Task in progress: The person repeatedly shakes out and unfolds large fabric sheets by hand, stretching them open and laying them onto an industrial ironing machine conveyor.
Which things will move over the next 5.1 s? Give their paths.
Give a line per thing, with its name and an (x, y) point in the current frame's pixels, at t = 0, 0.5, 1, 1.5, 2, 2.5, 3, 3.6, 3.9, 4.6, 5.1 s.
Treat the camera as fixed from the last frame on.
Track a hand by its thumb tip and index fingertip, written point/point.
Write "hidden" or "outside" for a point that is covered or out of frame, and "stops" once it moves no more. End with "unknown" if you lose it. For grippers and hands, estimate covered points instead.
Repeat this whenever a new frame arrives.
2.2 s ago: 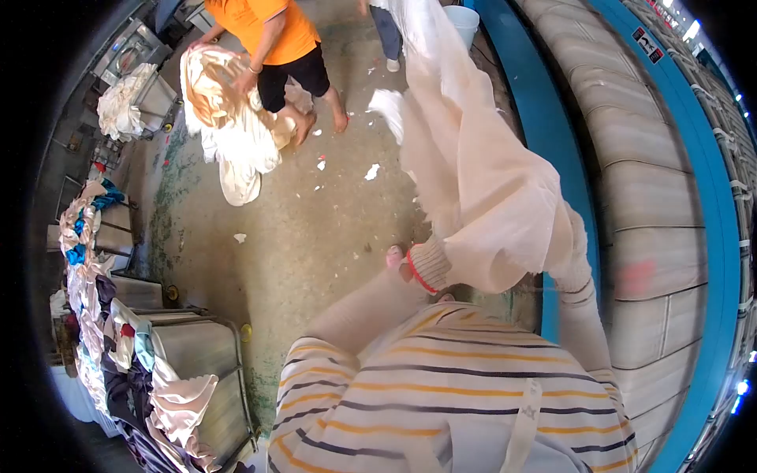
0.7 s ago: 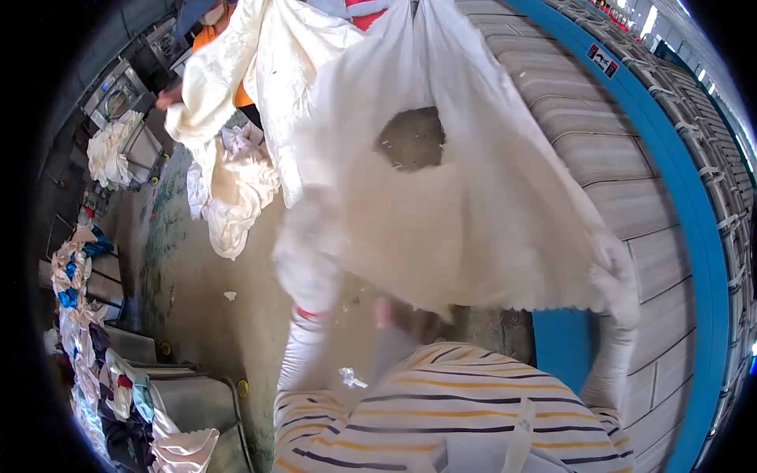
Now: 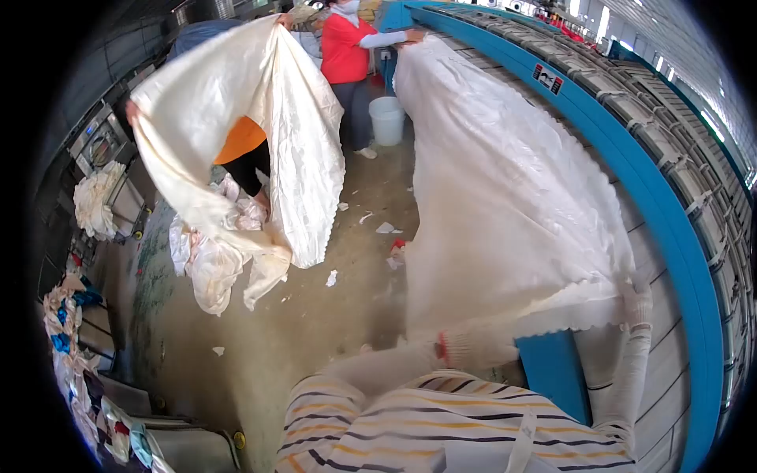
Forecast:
white fabric sheet with hole: (509, 207) (531, 169) (517, 157) (513, 130) hidden hidden hidden hidden hidden hidden hidden
cream fabric sheet with hole: (266, 118) (266, 118) (266, 118) (289, 120) (331, 135) (371, 203) (376, 249) (437, 290) (386, 289) (407, 292) (337, 292)
left hand: (500, 355)/(511, 350) (312, 275)/(302, 269) (222, 190)/(192, 187) (291, 161)/(289, 164) (317, 148)/(330, 143) (348, 182)/(358, 176) (418, 338)/(405, 303) (299, 335)/(301, 327) (345, 354)/(348, 344) (384, 323)/(388, 314) (179, 297)/(170, 294)
right hand: (622, 279)/(621, 273) (609, 262)/(619, 239) (573, 199)/(576, 181) (365, 229)/(371, 212) (366, 214)/(368, 199) (380, 257)/(379, 243) (414, 315)/(412, 310) (709, 327)/(712, 316) (501, 357)/(512, 324) (457, 402)/(463, 385) (585, 351)/(595, 332)

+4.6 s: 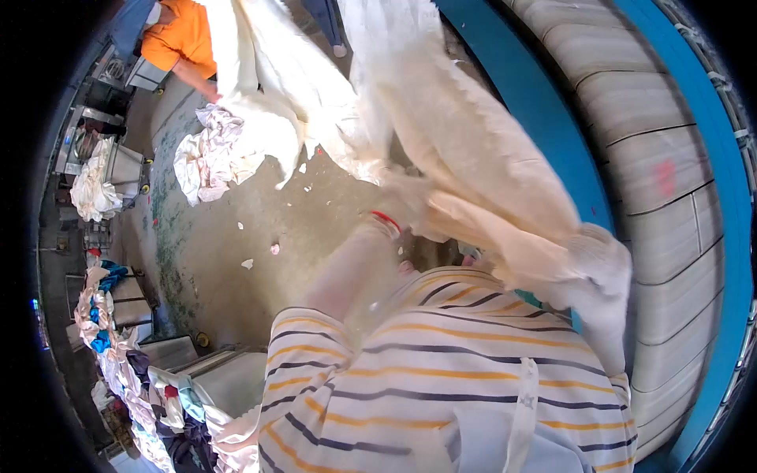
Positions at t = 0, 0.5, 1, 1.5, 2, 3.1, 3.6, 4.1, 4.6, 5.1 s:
cream fabric sheet with hole: (461, 148) (380, 143) (332, 171) (346, 108) (380, 126) (547, 77) (574, 99) (565, 37) (555, 16) (555, 16)
white floral patterned fabric sheet: (278, 77) (278, 77) (278, 77) (278, 77) (278, 77) (278, 77) (278, 77) (278, 77) outside outside
left hand: (428, 191)/(431, 181) (185, 222)/(176, 223) (174, 266)/(166, 259) (439, 241)/(458, 229) (442, 257)/(460, 247) (545, 295)/(552, 290) (445, 214)/(447, 207) (288, 121)/(256, 132) (316, 36)/(311, 40) (318, 25)/(330, 22)
right hand: (543, 285)/(552, 263) (655, 239)/(663, 220) (608, 203)/(607, 173) (473, 177)/(460, 157) (458, 214)/(444, 213) (694, 261)/(695, 248) (703, 220)/(706, 221) (646, 147)/(660, 131) (492, 49)/(495, 21) (419, 129)/(418, 119)

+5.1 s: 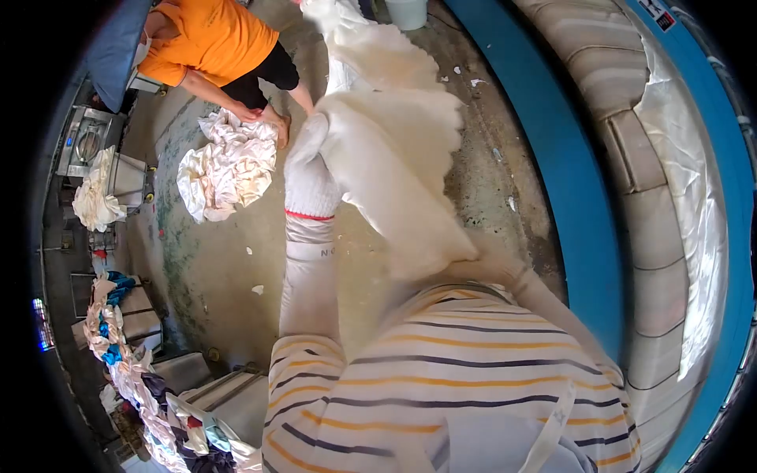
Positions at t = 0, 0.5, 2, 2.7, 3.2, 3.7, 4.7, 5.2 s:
white floral patterned fabric sheet: (390, 148) (512, 310) (479, 443) outside outside outside outside (462, 446)
left hand: (322, 129)/(338, 117) (517, 310)/(513, 309) (323, 330)/(318, 325) (427, 391)/(426, 384) (359, 328)/(355, 319) (285, 371)/(281, 358) (471, 420)/(475, 408) (491, 425)/(500, 410)
right hand: (450, 266)/(448, 241) (520, 367)/(526, 344) (667, 379)/(675, 369) (450, 439)/(456, 431) (665, 450)/(676, 441) (639, 424)/(651, 410) (497, 410)/(484, 395) (567, 375)/(560, 354)

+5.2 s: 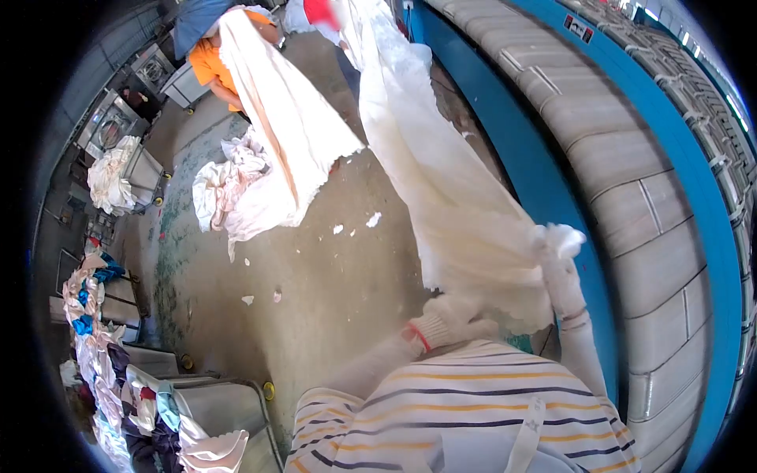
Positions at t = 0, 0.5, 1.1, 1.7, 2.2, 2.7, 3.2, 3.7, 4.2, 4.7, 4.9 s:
white floral patterned fabric sheet: (450, 189) (473, 185) (562, 164) (583, 143) (529, 70) (526, 41) hidden hidden hidden hidden hidden
pale pink fabric sheet with hole: (284, 124) (284, 124) (284, 124) (284, 124) (284, 124) (311, 43) (396, 119) (455, 172) (438, 189) (414, 262) (411, 263)
left hand: (487, 325)/(494, 310) (511, 336)/(516, 331) (514, 318)/(514, 323) (386, 293)/(389, 296) (283, 186)/(256, 197) (310, 102)/(298, 104) (404, 130)/(415, 134) (426, 185)/(431, 180) (508, 274)/(506, 261) (432, 311)/(441, 310) (421, 290)/(433, 295)
right hand: (550, 259)/(537, 244) (560, 261)/(563, 256) (678, 259)/(677, 253) (645, 224)/(657, 204) (557, 169)/(559, 156) (411, 151)/(412, 137) (445, 164)/(441, 162) (509, 219)/(502, 217) (490, 238)/(480, 237) (473, 304)/(464, 292) (485, 302)/(490, 280)

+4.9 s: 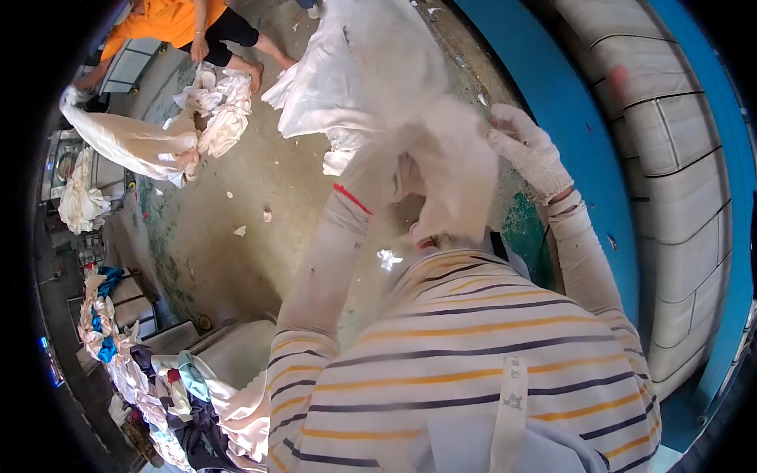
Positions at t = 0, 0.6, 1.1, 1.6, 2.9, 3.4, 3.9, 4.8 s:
pale pink fabric sheet with hole: (390, 106) (424, 84) (423, 90) (499, 73) (471, 41) (505, 49) (585, 40) (677, 21)
left hand: (409, 132)/(425, 136) (447, 108)/(468, 111) (446, 158)/(434, 139) (323, 154)/(325, 143) (238, 208)/(220, 202) (589, 243)/(598, 220) (548, 210)/(554, 200) (423, 191)/(420, 184)
right hand: (493, 139)/(493, 117) (536, 133)/(527, 128) (478, 223)/(460, 211) (724, 166)/(722, 153) (686, 175)/(686, 138) (641, 138)/(637, 104) (699, 182)/(696, 178) (645, 59)/(631, 42)

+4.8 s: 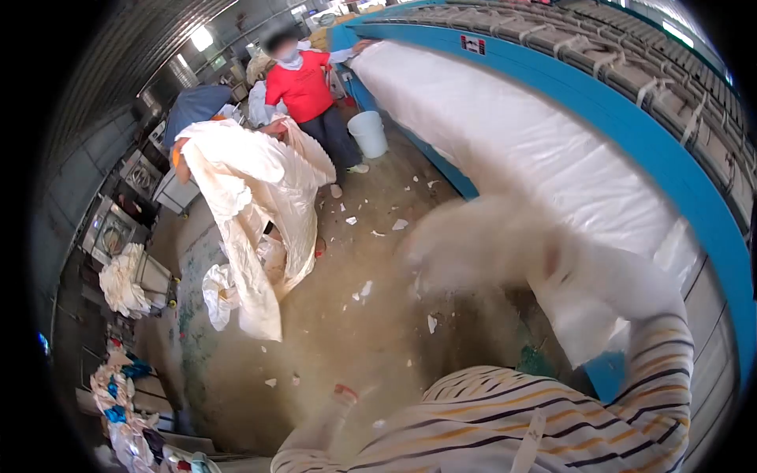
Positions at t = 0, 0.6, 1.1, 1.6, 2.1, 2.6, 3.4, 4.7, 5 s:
peach scalloped fabric sheet: (254, 195) (254, 195) (254, 195) (280, 189) (404, 258) (496, 275) (341, 320) (337, 320) (355, 305)
left hand: (387, 374)/(388, 368) (417, 379)/(415, 370) (258, 233)/(234, 237) (293, 224)/(291, 221) (424, 290)/(426, 276) (399, 355)/(399, 348) (357, 397)/(356, 389) (205, 352)/(201, 346) (394, 419)/(394, 409)
right hand: (459, 268)/(442, 262) (380, 386)/(357, 384) (284, 264)/(271, 262) (312, 217)/(320, 193) (439, 238)/(433, 238) (706, 203)/(703, 194) (354, 425)/(356, 421) (450, 382)/(462, 321) (421, 359)/(420, 342)

